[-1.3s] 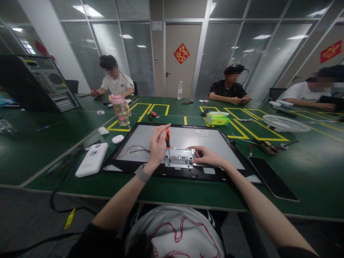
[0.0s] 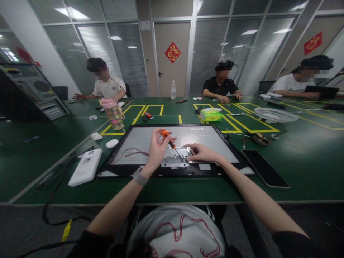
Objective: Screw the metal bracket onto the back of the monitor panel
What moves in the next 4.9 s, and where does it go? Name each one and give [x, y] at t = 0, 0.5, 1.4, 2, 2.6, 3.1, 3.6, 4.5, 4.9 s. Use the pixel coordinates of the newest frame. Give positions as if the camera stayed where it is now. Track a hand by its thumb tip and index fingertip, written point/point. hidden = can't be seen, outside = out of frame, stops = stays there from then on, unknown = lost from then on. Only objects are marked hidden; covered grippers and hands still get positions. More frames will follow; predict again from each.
left hand: [171, 136]/[165, 132] [176, 140]/[173, 134] [171, 138]/[173, 134] [168, 136]/[172, 129] stops

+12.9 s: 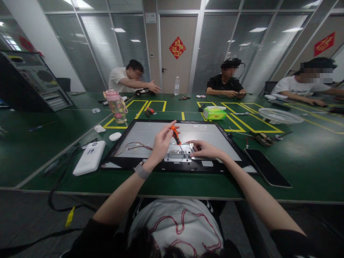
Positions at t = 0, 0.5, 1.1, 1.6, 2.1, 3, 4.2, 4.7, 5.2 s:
orange and black screwdriver: [178, 140] [177, 141] [177, 140] [176, 141] [176, 140] [182, 144] [166, 138] stops
left hand: [173, 130]/[177, 122] [175, 131]/[178, 125] [171, 130]/[177, 125] [172, 130]/[175, 125] [171, 129]/[176, 124] [181, 137]/[180, 127] [171, 130]/[169, 125] stops

